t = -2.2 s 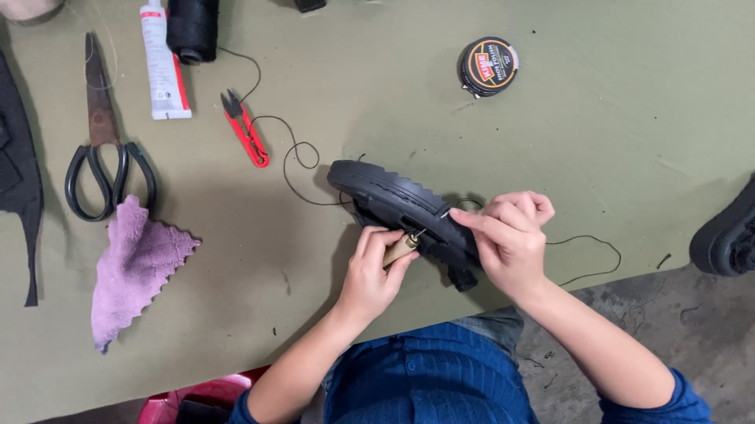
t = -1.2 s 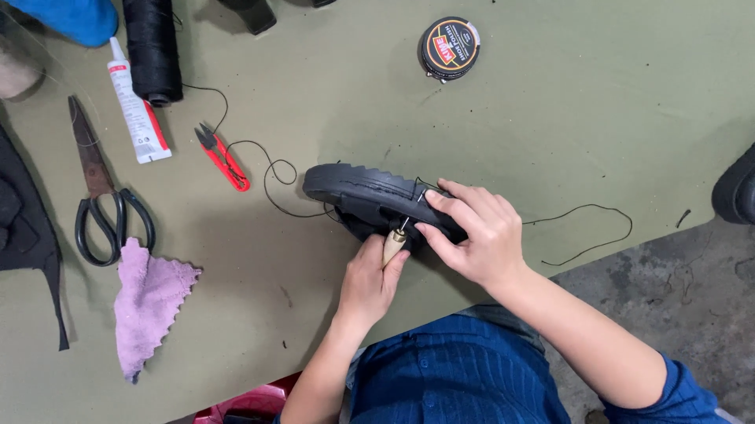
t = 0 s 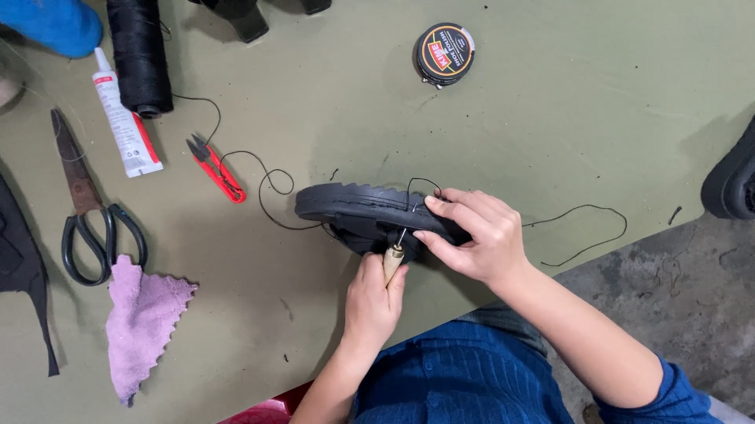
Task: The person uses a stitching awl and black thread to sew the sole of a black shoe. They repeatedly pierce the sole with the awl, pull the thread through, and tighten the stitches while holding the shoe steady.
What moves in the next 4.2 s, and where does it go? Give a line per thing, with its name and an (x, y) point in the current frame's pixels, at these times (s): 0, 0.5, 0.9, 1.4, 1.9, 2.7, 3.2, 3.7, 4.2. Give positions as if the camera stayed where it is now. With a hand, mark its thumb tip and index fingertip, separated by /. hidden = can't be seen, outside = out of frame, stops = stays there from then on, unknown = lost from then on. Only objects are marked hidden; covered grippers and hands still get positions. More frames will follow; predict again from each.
black sandal shoe: (387, 216) (386, 217) (384, 217) (384, 218) (382, 220) (379, 209) (381, 212) (379, 213) (364, 217)
wooden-handled stitching awl: (394, 256) (395, 258) (393, 260) (390, 263) (386, 268) (396, 279) (394, 274) (387, 276) (383, 272)
left hand: (404, 267)/(390, 271) (401, 273)/(403, 278) (402, 272)/(385, 273) (397, 278)/(388, 282) (395, 284)/(382, 289) (407, 293)/(405, 304) (405, 284)/(400, 303) (398, 284)/(393, 304) (394, 282)/(388, 300)
right hand: (420, 226)/(428, 207) (418, 226)/(430, 203) (417, 226)/(426, 199) (415, 228)/(421, 200) (412, 226)/(419, 197) (414, 216)/(429, 166) (415, 219)/(431, 173) (415, 223)/(425, 181) (401, 232)/(399, 177)

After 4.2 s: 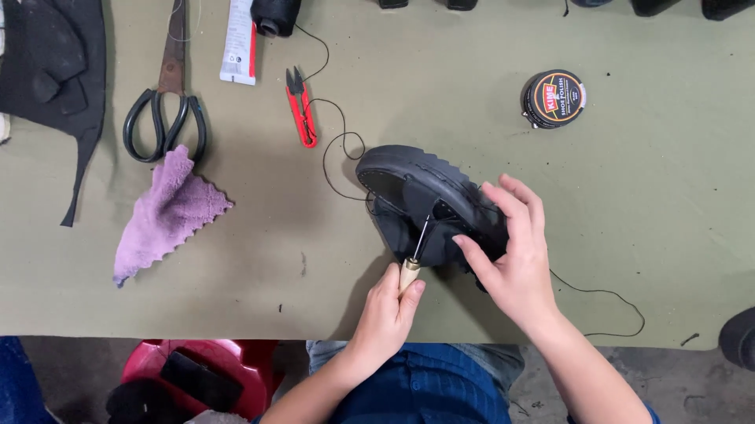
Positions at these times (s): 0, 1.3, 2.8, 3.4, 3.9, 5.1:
black sandal shoe: (433, 210) (433, 207) (438, 211) (454, 209) (458, 215) (437, 236)
wooden-handled stitching awl: (410, 269) (416, 274) (402, 261) (270, 276) (11, 298) (395, 148)
length of black thread: (602, 291) (602, 291) (602, 291) (601, 293) (609, 297) (525, 295)
left hand: (418, 282)/(403, 296) (423, 288)/(408, 293) (410, 274)/(394, 284) (257, 283)/(272, 273) (88, 289)/(92, 280) (417, 148)/(423, 150)
right hand: (460, 238)/(485, 188) (457, 221)/(486, 203) (455, 222)/(483, 209) (472, 219)/(498, 196) (497, 231)/(528, 177) (545, 298)/(538, 314)

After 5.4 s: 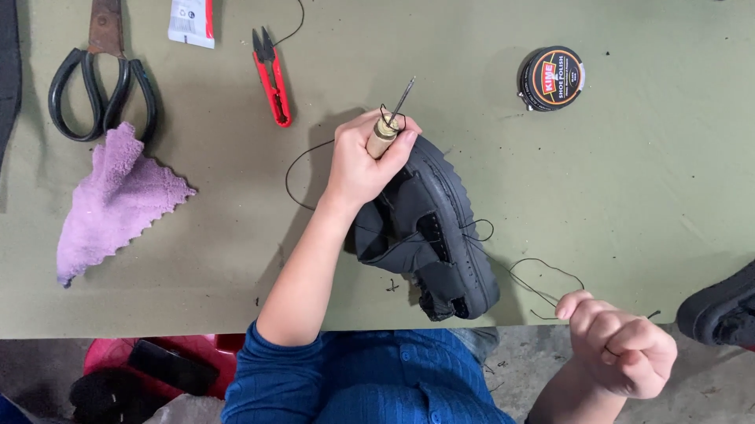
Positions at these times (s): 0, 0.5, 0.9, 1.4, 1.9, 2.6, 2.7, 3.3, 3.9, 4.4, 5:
black sandal shoe: (428, 231) (423, 237) (424, 237) (418, 227) (421, 218) (423, 214) (422, 205) (419, 196) stops
wooden-handled stitching awl: (385, 130) (382, 139) (378, 139) (320, 158) (320, 172) (322, 169) (328, 147) (378, 273) (378, 262) (384, 259) (376, 240)
length of black thread: (533, 280) (553, 299) (548, 310) (561, 303) (583, 297) (577, 287) (578, 284) (583, 269) (584, 266) (582, 265) (589, 263)
left hand: (409, 131)/(411, 139) (407, 139)/(408, 147) (403, 138)/(410, 145) (359, 144)/(375, 137) (357, 150)/(372, 139) (358, 145)/(376, 136) (358, 128)/(376, 123) (382, 288)/(362, 286) (381, 275)/(357, 283) (386, 273)/(364, 278) (386, 249)/(344, 251)
right hand: (627, 357)/(620, 361) (735, 421)/outside (708, 421)/outside (556, 367)/(564, 365) (459, 240)/(465, 237) (453, 249)/(452, 251) (447, 241)/(448, 244) (443, 233)/(453, 244) (442, 233)/(450, 246) (439, 230)/(447, 248) (445, 229)/(452, 241)

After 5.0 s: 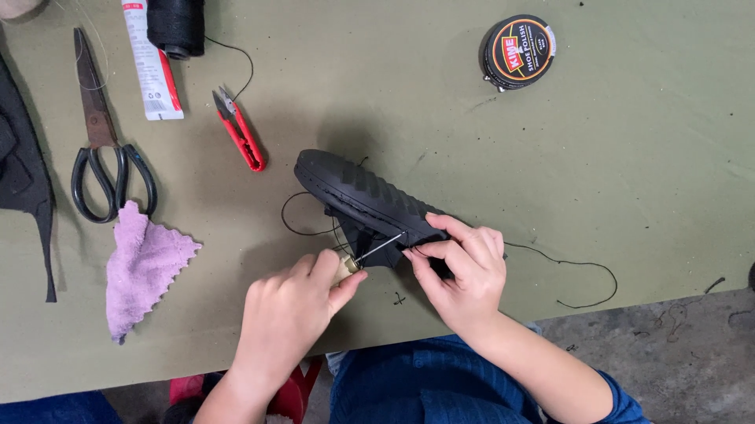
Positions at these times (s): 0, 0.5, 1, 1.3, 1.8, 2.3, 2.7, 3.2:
black sandal shoe: (380, 212) (378, 211) (377, 211) (374, 214) (375, 214) (381, 228) (381, 228) (381, 237)
wooden-handled stitching awl: (348, 266) (346, 261) (351, 263) (345, 252) (341, 256) (324, 208) (330, 196) (329, 198)
length of black thread: (557, 261) (556, 263) (555, 264) (553, 264) (553, 264) (547, 271) (544, 271) (549, 283)
left hand: (362, 272)/(316, 284) (358, 276)/(326, 275) (361, 280)/(336, 274) (353, 263)/(332, 250) (352, 270)/(318, 268) (357, 227)/(315, 218) (370, 205)/(326, 203) (371, 208)/(329, 199)
right hand: (411, 245)/(420, 256) (421, 245)/(424, 252) (424, 242)/(427, 251) (421, 242)/(425, 252) (421, 245)/(425, 253) (409, 262)/(415, 275) (411, 265)/(416, 277) (417, 275)/(424, 284)

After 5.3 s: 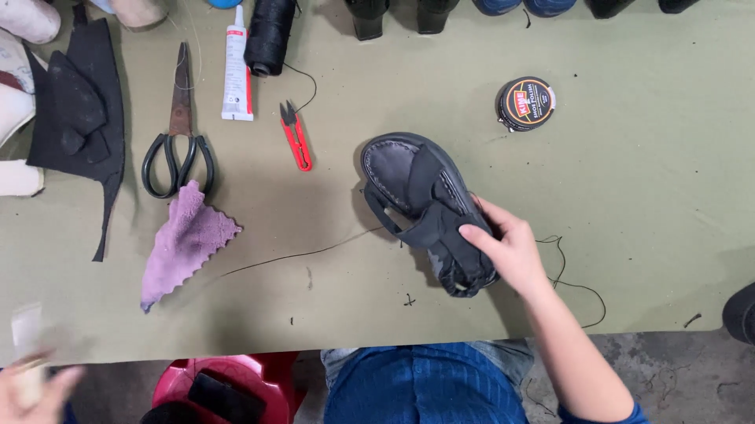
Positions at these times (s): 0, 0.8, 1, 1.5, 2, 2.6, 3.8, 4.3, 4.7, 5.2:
black sandal shoe: (427, 212) (454, 208) (454, 208) (454, 208) (454, 208) (453, 219) (454, 205) (457, 191) (454, 188) (446, 186)
wooden-handled stitching awl: hidden (363, 206) (308, 238) (87, 287) (95, 264) (141, 258) (444, 226) (433, 231) (430, 230) (421, 232)
length of black thread: hidden (502, 236) (346, 223) (484, 226) (484, 235) (534, 256) stops
right hand: (463, 227)/(463, 197) (534, 233)/(524, 232) (510, 219)/(502, 204) (491, 220)/(490, 228) (513, 237)/(525, 248) (472, 298)/(494, 257) (462, 268)/(461, 244) (467, 266)/(463, 250) (464, 263)/(458, 253) (460, 260)/(453, 255)

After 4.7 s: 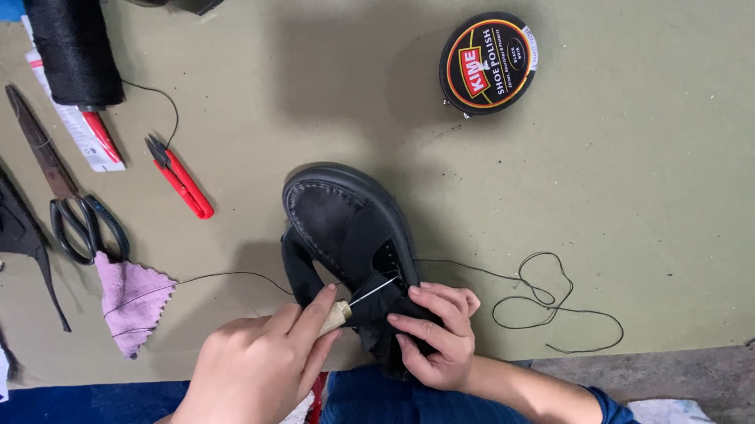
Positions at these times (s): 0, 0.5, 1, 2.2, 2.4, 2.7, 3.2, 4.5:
black sandal shoe: (357, 259) (350, 251) (349, 242) (355, 229) (355, 227) (354, 227) (355, 228) (354, 233)
wooden-handled stitching awl: (339, 312) (331, 311) (334, 307) (341, 305) (340, 306) (345, 304) (347, 302) (323, 303)
left hand: (334, 330)/(329, 290) (326, 331)/(317, 290) (332, 325)/(318, 286) (345, 321)/(325, 284) (346, 322)/(325, 285) (347, 316)/(329, 282) (350, 318)/(332, 280) (316, 314)/(330, 289)
right hand: (401, 331)/(391, 320) (400, 322)/(386, 321) (405, 321)/(387, 323) (409, 310)/(395, 322) (410, 308)/(394, 318) (409, 309)/(394, 319) (409, 309)/(396, 319) (418, 305)/(397, 316)

